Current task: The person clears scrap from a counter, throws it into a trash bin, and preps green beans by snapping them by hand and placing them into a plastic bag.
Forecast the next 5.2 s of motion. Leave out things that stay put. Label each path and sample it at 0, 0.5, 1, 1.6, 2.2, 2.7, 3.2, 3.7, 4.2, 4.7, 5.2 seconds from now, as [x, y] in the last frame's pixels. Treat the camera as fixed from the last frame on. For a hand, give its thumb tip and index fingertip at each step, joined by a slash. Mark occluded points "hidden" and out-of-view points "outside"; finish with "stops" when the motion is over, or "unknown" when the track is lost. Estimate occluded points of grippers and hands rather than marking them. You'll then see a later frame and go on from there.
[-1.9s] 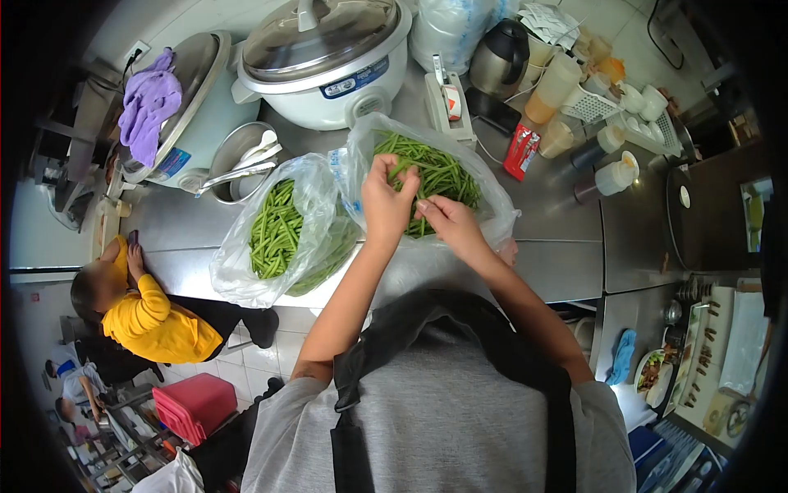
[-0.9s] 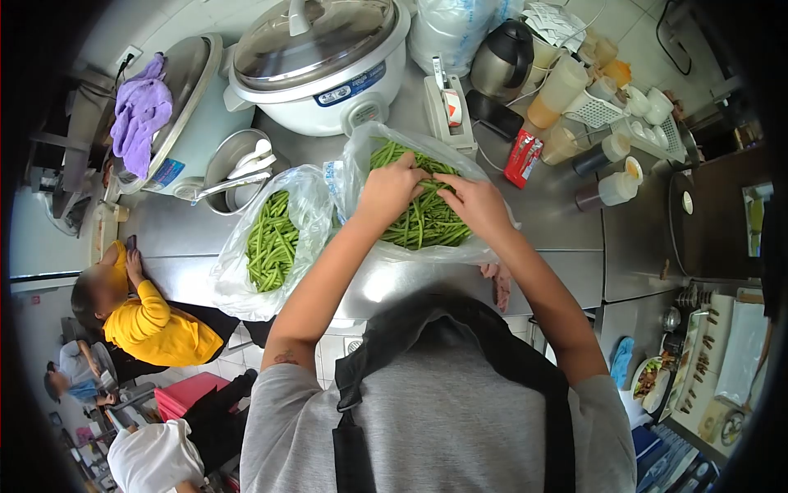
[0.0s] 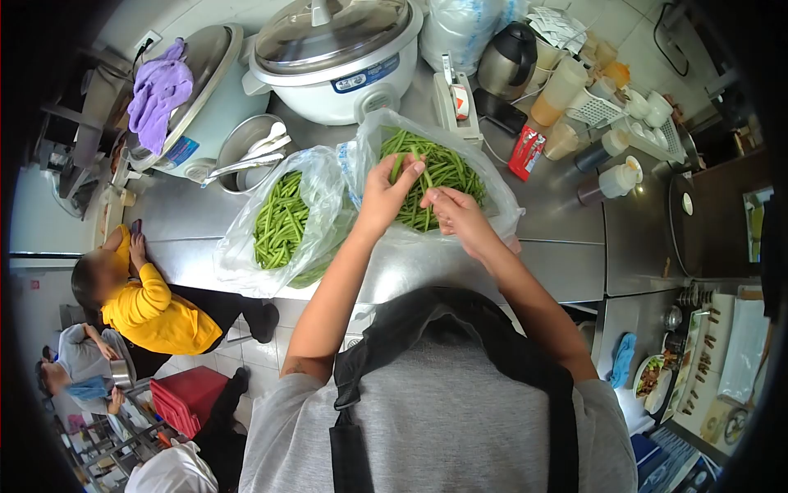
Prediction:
small bunch of green beans: [398, 168] [290, 188] hidden hidden hidden hidden hidden hidden hidden hidden hidden
small bunch of green beans: hidden hidden [438, 172] [441, 164] [437, 153] [418, 168] [445, 180] [454, 176] [441, 171] [432, 169] [393, 170]
left hand: [418, 166]/[419, 165] [296, 187]/[305, 187] [426, 184]/[426, 164] [436, 162]/[435, 156] [418, 147]/[428, 150] [427, 168]/[430, 163] [439, 186]/[433, 175] [440, 178]/[450, 167] [443, 165]/[450, 162] [431, 175]/[425, 173] [399, 163]/[398, 170]
right hand: [432, 193]/[423, 207] [449, 164]/[441, 163] [453, 176]/[459, 173] [449, 171]/[448, 171] [460, 157]/[453, 175] [483, 149]/[480, 156] [459, 181]/[458, 172] [465, 185]/[468, 186] [467, 181]/[454, 196] [468, 166]/[461, 175] [424, 206]/[420, 217]

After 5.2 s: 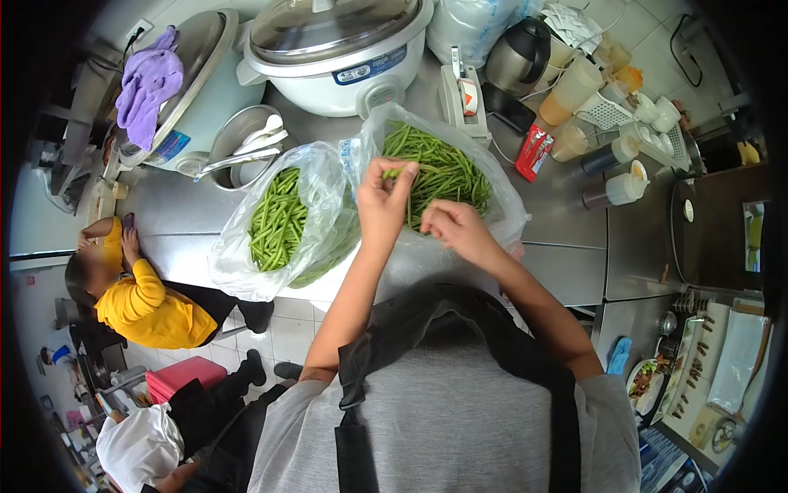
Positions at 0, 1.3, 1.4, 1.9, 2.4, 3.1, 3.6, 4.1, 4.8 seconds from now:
small bunch of green beans: [399, 173] [439, 159] [442, 163] [439, 181] [415, 167] [397, 197] hidden hidden hidden
small bunch of green beans: hidden hidden hidden hidden hidden hidden hidden [464, 189] [441, 193]
left hand: [407, 166]/[404, 173] [442, 168]/[442, 171] [443, 170]/[443, 170] [439, 180]/[436, 179] [427, 159]/[430, 163] [412, 192]/[412, 217] [389, 181]/[386, 162] [455, 192]/[461, 179] [438, 176]/[442, 175]
right hand: [431, 212]/[426, 223] [453, 195]/[450, 193] [460, 191]/[456, 180] [455, 192]/[454, 185] [442, 199]/[430, 200] [422, 260]/[418, 257] [454, 183]/[455, 177] [470, 195]/[476, 203] [449, 208]/[444, 225]

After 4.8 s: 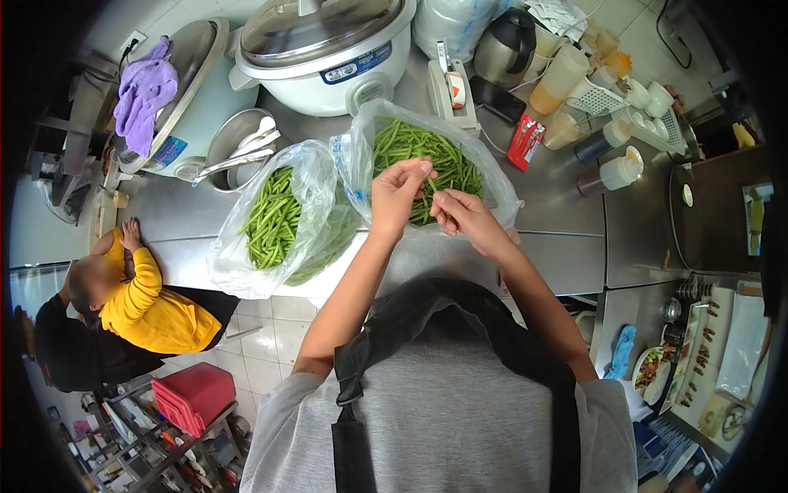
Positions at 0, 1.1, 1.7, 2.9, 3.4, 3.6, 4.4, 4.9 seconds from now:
small bunch of green beans: [430, 182] [431, 162] [446, 176] hidden hidden hidden hidden hidden
green bean: hidden hidden hidden hidden [394, 165] [425, 170] [406, 168] [393, 166]
left hand: [426, 166]/[430, 165] [420, 169]/[420, 159] [433, 180]/[433, 170] [325, 170]/[318, 160] [400, 186]/[394, 165] [413, 176]/[415, 161] [418, 186]/[421, 176] [382, 157]/[389, 159]
right hand: [438, 197]/[434, 214] [442, 175]/[441, 160] [458, 181]/[461, 189] [442, 169]/[435, 165] [403, 163]/[406, 159] [436, 172]/[442, 172] [464, 159]/[458, 175] [418, 182]/[416, 203]

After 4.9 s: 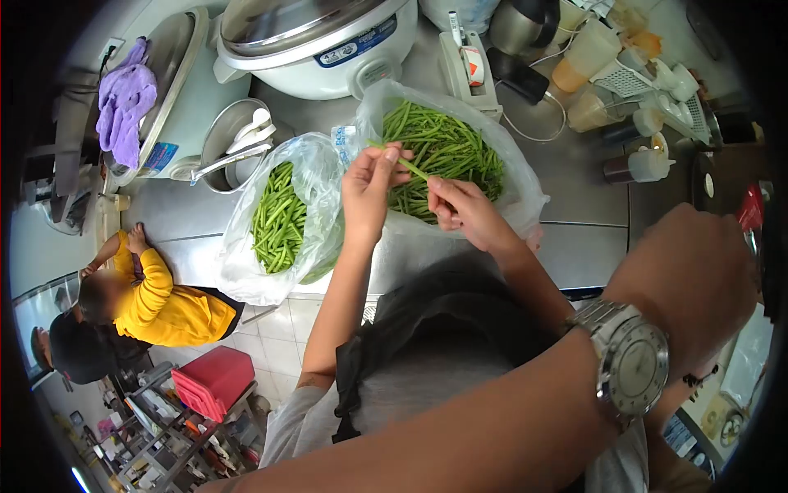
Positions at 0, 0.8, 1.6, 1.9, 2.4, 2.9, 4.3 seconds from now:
green bean: hidden hidden [449, 166] [418, 144] [458, 174] [462, 186] [420, 157]
left hand: [393, 154]/[401, 154] [311, 166]/[302, 153] [434, 179]/[436, 167] [420, 148]/[421, 136] [441, 168]/[449, 170] [447, 187]/[452, 175] [426, 151]/[428, 144]
right hand: [436, 182]/[433, 206] [425, 142]/[412, 137] [463, 154]/[452, 158] [469, 161]/[465, 143] [487, 165]/[473, 176] [470, 196]/[468, 185] [459, 189]/[450, 209]

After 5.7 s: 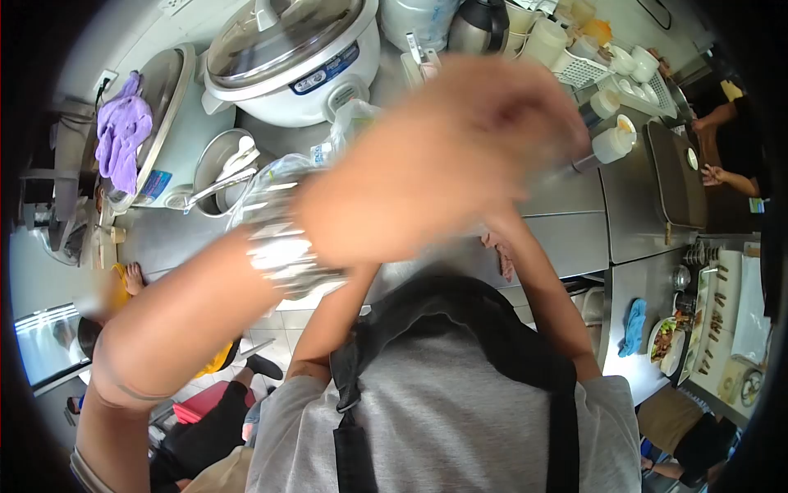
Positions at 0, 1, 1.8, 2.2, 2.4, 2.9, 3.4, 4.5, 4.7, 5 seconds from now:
green bean: hidden [380, 167] [237, 208] hidden hidden hidden hidden hidden hidden hidden
green bean: hidden hidden hidden hidden hidden [405, 171] [403, 176] [384, 172] [393, 169] [366, 164]
left hand: [425, 188]/[430, 172] [372, 157]/[363, 142] [239, 227]/[223, 217] [408, 212]/[401, 196] [400, 216]/[394, 209] [401, 188]/[401, 178] [390, 186]/[400, 170] [377, 165]/[369, 153] [388, 162]/[377, 151] [373, 164]/[368, 153]
right hand: [445, 190]/[446, 191] [410, 191]/[408, 207] [438, 170]/[434, 171] [422, 201]/[417, 184] [424, 203]/[418, 181] [412, 178]/[427, 184] [420, 174]/[418, 187] [401, 175]/[392, 195] [405, 181]/[404, 201] [395, 202]/[397, 204]

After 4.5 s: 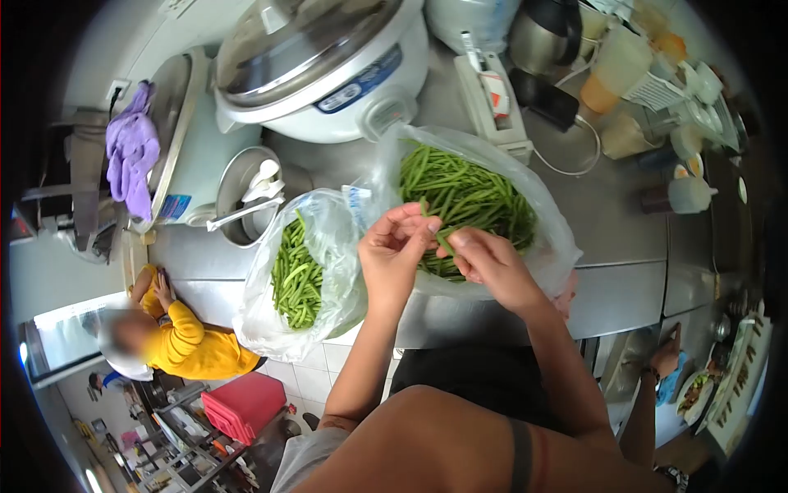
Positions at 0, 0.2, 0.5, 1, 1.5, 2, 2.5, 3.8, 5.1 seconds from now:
green bean: [436, 230] [447, 229] [413, 216] hidden hidden hidden hidden hidden hidden
green bean: hidden hidden hidden hidden hidden [447, 212] [430, 216] [260, 261] hidden
left hand: [428, 220]/[418, 204] [442, 219]/[427, 202] [421, 217]/[416, 201] [282, 228]/[286, 216] [422, 231]/[411, 223] [425, 220]/[424, 210] [417, 228]/[419, 215] [278, 265]/[271, 258] [442, 211]/[439, 195]
right hand: [457, 238]/[444, 260] [462, 248]/[458, 268] [447, 274]/[449, 274] [474, 220]/[460, 219] [462, 206]/[452, 191] [462, 219]/[471, 225] [445, 216]/[451, 245] [469, 187]/[459, 187] [454, 165]/[456, 174]

